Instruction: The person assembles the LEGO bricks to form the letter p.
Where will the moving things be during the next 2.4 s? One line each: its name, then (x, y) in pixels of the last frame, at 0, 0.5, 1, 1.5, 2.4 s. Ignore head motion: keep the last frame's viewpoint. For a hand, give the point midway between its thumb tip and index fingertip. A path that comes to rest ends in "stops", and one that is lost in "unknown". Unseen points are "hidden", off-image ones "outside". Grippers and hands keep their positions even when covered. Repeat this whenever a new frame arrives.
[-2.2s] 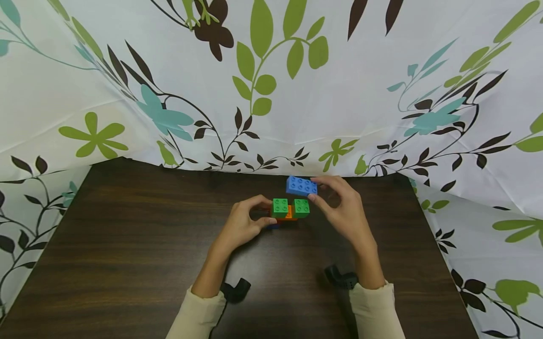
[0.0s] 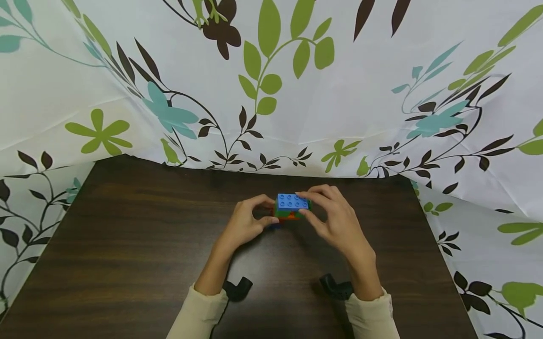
blue 2x4 LEGO brick: (293, 202) (293, 202) (289, 196) (284, 182) (272, 191)
green, orange, red and blue LEGO assembly: (286, 216) (287, 215) (283, 212) (278, 209) (270, 213)
left hand: (276, 215) (276, 215) (273, 210) (268, 203) (260, 211)
right hand: (297, 205) (297, 206) (296, 198) (292, 183) (283, 202)

